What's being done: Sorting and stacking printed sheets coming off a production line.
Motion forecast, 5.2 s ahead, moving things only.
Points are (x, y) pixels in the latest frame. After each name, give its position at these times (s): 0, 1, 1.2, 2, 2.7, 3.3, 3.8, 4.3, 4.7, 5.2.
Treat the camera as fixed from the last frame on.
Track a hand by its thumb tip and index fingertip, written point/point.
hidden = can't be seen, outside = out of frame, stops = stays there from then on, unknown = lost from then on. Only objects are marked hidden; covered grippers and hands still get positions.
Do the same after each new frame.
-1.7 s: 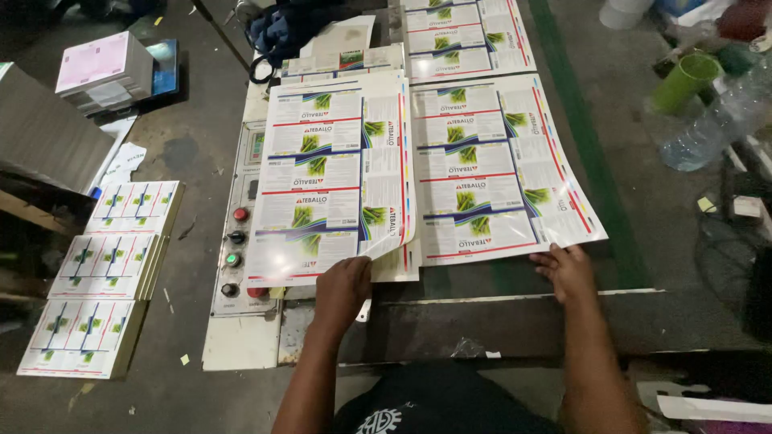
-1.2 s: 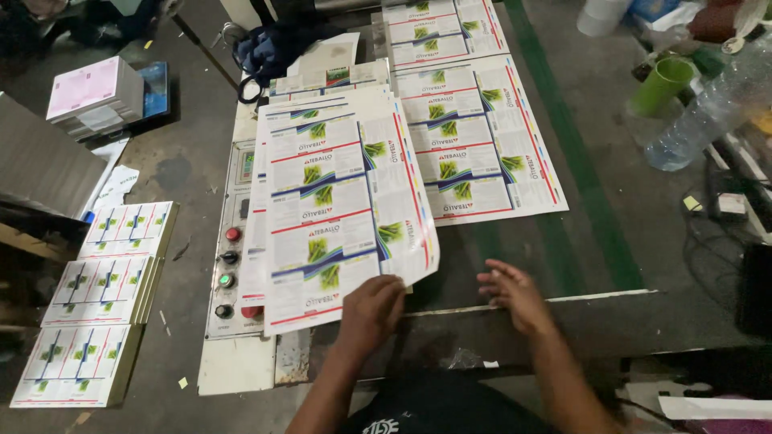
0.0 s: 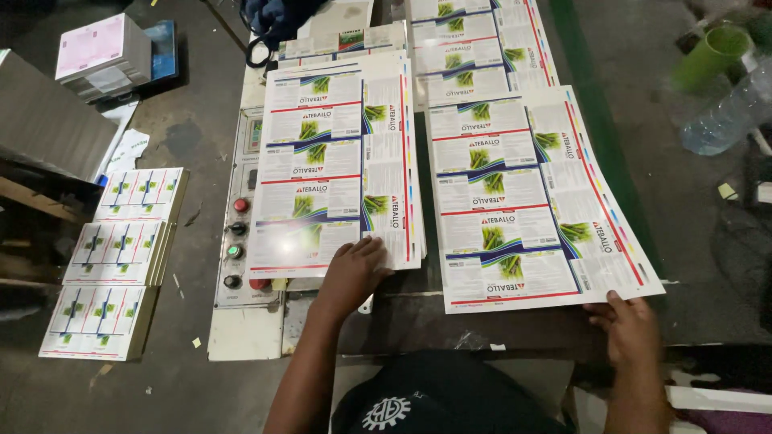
printed label sheet: (531, 199) (483, 39) (483, 39) (483, 39) (483, 39) (483, 39) (483, 39) hidden hidden hidden
printed label sheet: (338, 169) (362, 194) (387, 208) (502, 213) (517, 190) (475, 41) stops
printed label sheet: hidden hidden (318, 93) (318, 93) (336, 158) (366, 196) (414, 208) (507, 200) (528, 209) (509, 187)
printed label sheet: hidden hidden hidden hidden hidden hidden (310, 160) (310, 160) (330, 167) (336, 189)
left hand: (384, 274)/(382, 252) (418, 283)/(417, 278) (460, 300)/(460, 292) (388, 273)/(379, 240) (365, 234)/(362, 230) (418, 278)/(416, 274) (458, 296)/(455, 286) (389, 269)/(375, 234) (372, 252)/(373, 244) (384, 252)/(382, 248)
right hand: (611, 293)/(607, 285) (532, 267)/(527, 254) (484, 311)/(469, 288) (619, 283)/(617, 279) (605, 277)/(603, 270) (562, 264)/(562, 252) (507, 286)/(499, 282) (596, 278)/(594, 269) (620, 300)/(619, 292) (582, 264)/(579, 260)

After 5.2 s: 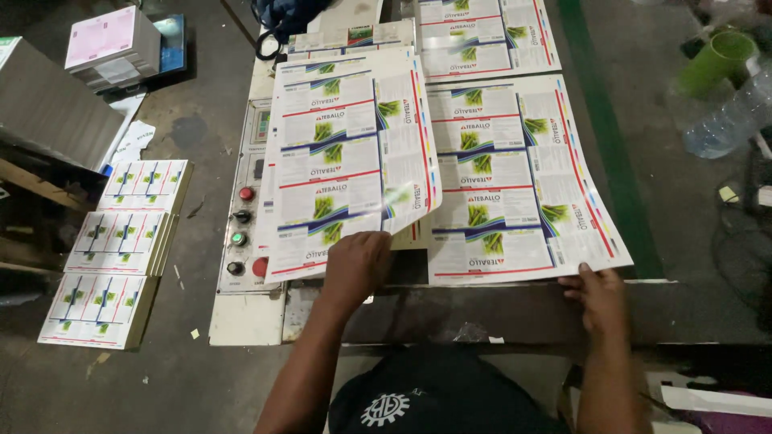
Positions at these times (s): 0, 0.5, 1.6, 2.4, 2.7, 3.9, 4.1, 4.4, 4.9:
printed label sheet: (515, 181) (488, 44) (488, 44) (488, 44) (488, 44) hidden hidden hidden hidden
printed label sheet: (350, 169) (394, 201) (526, 213) (519, 183) (518, 161) (460, 60) stops
printed label sheet: hidden hidden (343, 153) (358, 176) (359, 180) (483, 201) (492, 201) (497, 202) (500, 200)
left hand: (387, 246)/(385, 242) (435, 282)/(432, 277) (384, 252)/(377, 234) (402, 249)/(397, 251) (401, 254)/(396, 255) (378, 238)/(365, 219) (380, 245)/(365, 226) (380, 247)/(362, 225) (366, 247)/(347, 219)
right hand: (583, 265)/(581, 262) (529, 279)/(525, 264) (619, 296)/(619, 286) (584, 264)/(581, 258) (578, 248)/(577, 241) (578, 282)/(578, 274) (582, 284)/(582, 274) (586, 283)/(587, 275) (588, 282)/(590, 272)

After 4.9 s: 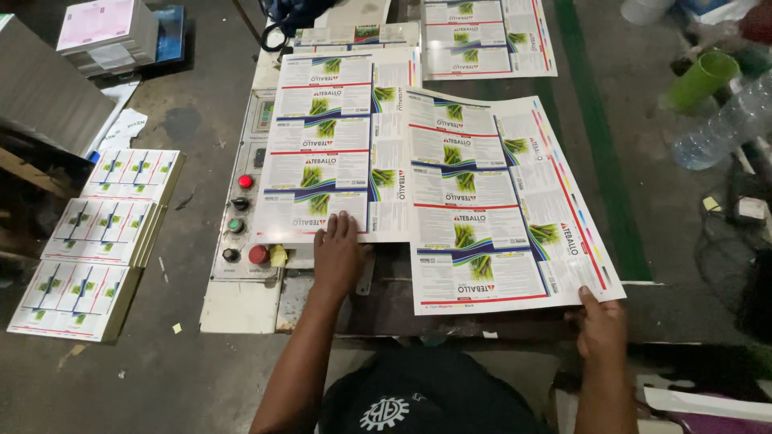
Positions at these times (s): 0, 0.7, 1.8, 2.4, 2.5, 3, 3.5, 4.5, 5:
printed label sheet: (507, 201) (520, 177) outside outside outside outside outside hidden hidden
printed label sheet: (338, 147) (344, 143) (342, 119) (486, 161) (514, 153) (520, 125) (634, 59) stops
printed label sheet: hidden hidden hidden (331, 148) (331, 148) (345, 145) (344, 140) (536, 199) (536, 177)
left hand: (367, 247)/(350, 218) (351, 236)/(352, 238) (375, 213)/(375, 201) (416, 249)/(415, 233) (402, 250)/(386, 222) (364, 243)/(372, 232) (351, 203)/(347, 200) (392, 258)/(377, 223) (378, 250)/(376, 240)
right hand: (583, 289)/(585, 279) (593, 266)/(596, 255) (494, 200)/(488, 190) (561, 244)/(561, 234) (579, 242)/(580, 234) (560, 197)/(561, 190) (551, 227)/(548, 216) (596, 286)/(598, 278) (582, 254)/(582, 247)

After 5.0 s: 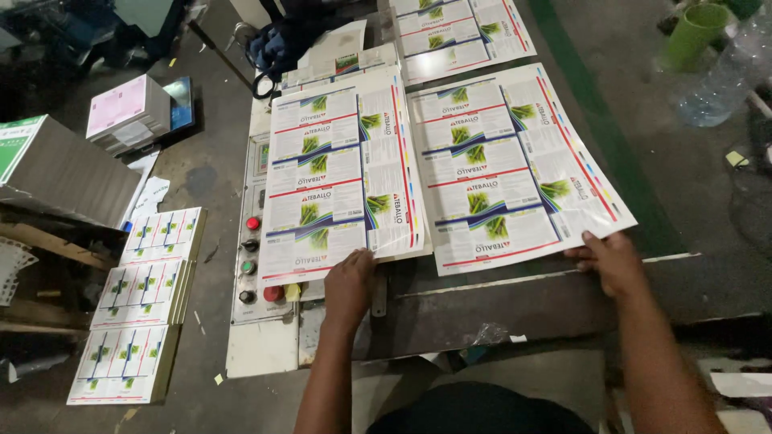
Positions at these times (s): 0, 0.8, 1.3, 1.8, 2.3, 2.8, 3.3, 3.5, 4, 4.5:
printed label sheet: (509, 169) outside outside outside outside outside outside outside hidden hidden
printed label sheet: (341, 177) (402, 209) (486, 206) (544, 219) (518, 181) (513, 49) stops
printed label sheet: hidden hidden (328, 177) (345, 171) (343, 174) (313, 170) (408, 208) (449, 199) (549, 206) (558, 186)
printed label sheet: hidden hidden hidden hidden hidden hidden (316, 181) (316, 181) (375, 169) (382, 163)
left hand: (374, 267)/(371, 257) (457, 288)/(456, 275) (385, 257)/(378, 240) (370, 260)/(362, 250) (362, 261)/(359, 258) (299, 235)/(294, 225) (474, 297)/(473, 278) (452, 280)/(451, 263) (413, 278)/(405, 255) (397, 254)/(390, 258)
right hand: (584, 235)/(583, 229) (487, 285)/(478, 269) (579, 264)/(576, 260) (646, 300)/(647, 286) (590, 255)/(588, 247) (576, 221)/(578, 213) (488, 277)/(477, 275) (538, 263)/(535, 258) (648, 274)/(645, 266) (630, 281)/(628, 269)

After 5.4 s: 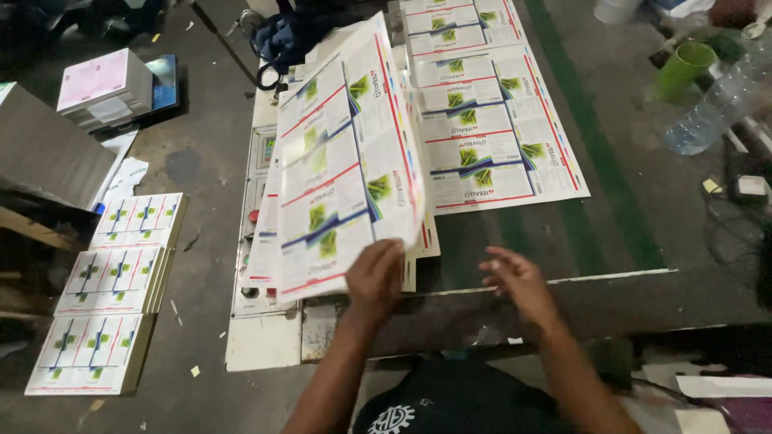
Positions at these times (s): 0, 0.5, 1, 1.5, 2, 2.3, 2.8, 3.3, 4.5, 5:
printed label sheet: (346, 169) (363, 222) (515, 170) (515, 156) (509, 105) (509, 105) (509, 105) (509, 105) (509, 105) hidden
printed label sheet: hidden (279, 144) (331, 175) (336, 162) (344, 161) (391, 172) (442, 179) (526, 179) (483, 9) (483, 9)
printed label sheet: hidden hidden hidden hidden hidden hidden (362, 111) (362, 111) (409, 98) (437, 166)
left hand: (398, 254)/(399, 245) (437, 297)/(434, 276) (368, 278)/(360, 250) (351, 246)/(350, 241) (361, 245)/(358, 239) (437, 264)/(432, 254) (409, 257)/(404, 244) (372, 256)/(362, 242) (410, 258)/(409, 251) (458, 274)/(450, 263)
right hand: (495, 264)/(489, 250) (504, 269)/(496, 266) (619, 268)/(618, 258) (598, 259)/(597, 250) (580, 231)/(580, 223) (495, 270)/(488, 258) (530, 263)/(525, 259) (622, 275)/(619, 267) (551, 247)/(553, 239) (512, 265)/(508, 261)

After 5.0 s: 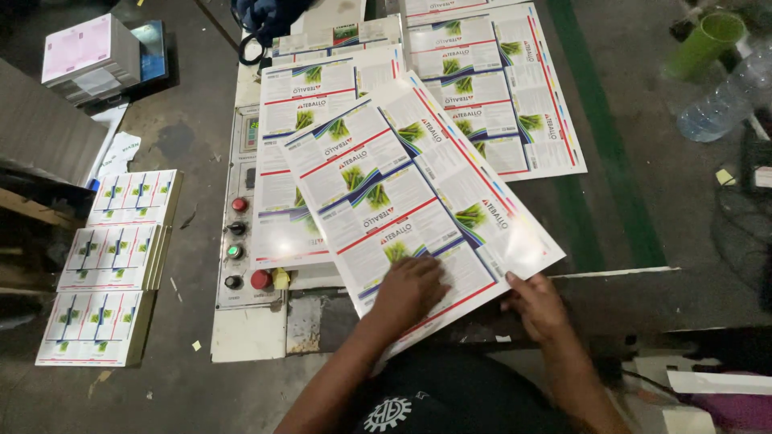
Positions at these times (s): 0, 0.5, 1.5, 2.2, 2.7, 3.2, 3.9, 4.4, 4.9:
printed label sheet: (416, 211) (525, 205) (510, 163) (495, 98) (495, 98) (495, 98) (495, 98) (495, 98) hidden
printed label sheet: (296, 133) (296, 133) (343, 172) (407, 208) (512, 207) (542, 211) (517, 177) (505, 121) (505, 121)
printed label sheet: hidden hidden hidden (295, 140) (295, 140) (331, 152) (336, 162) (309, 150) (379, 218)
left hand: (448, 289)/(442, 276) (370, 260)/(360, 230) (376, 247)/(373, 246) (471, 306)/(467, 290) (376, 263)/(364, 229) (338, 213)/(337, 211) (360, 245)/(354, 241) (303, 203)/(302, 203) (456, 301)/(452, 289)
right hand: (509, 276)/(505, 270) (609, 285)/(611, 272) (565, 244)/(564, 239) (503, 286)/(496, 282) (600, 284)/(597, 275) (619, 308)/(616, 298) (577, 254)/(572, 250) (556, 276)/(553, 263) (470, 277)/(458, 280)

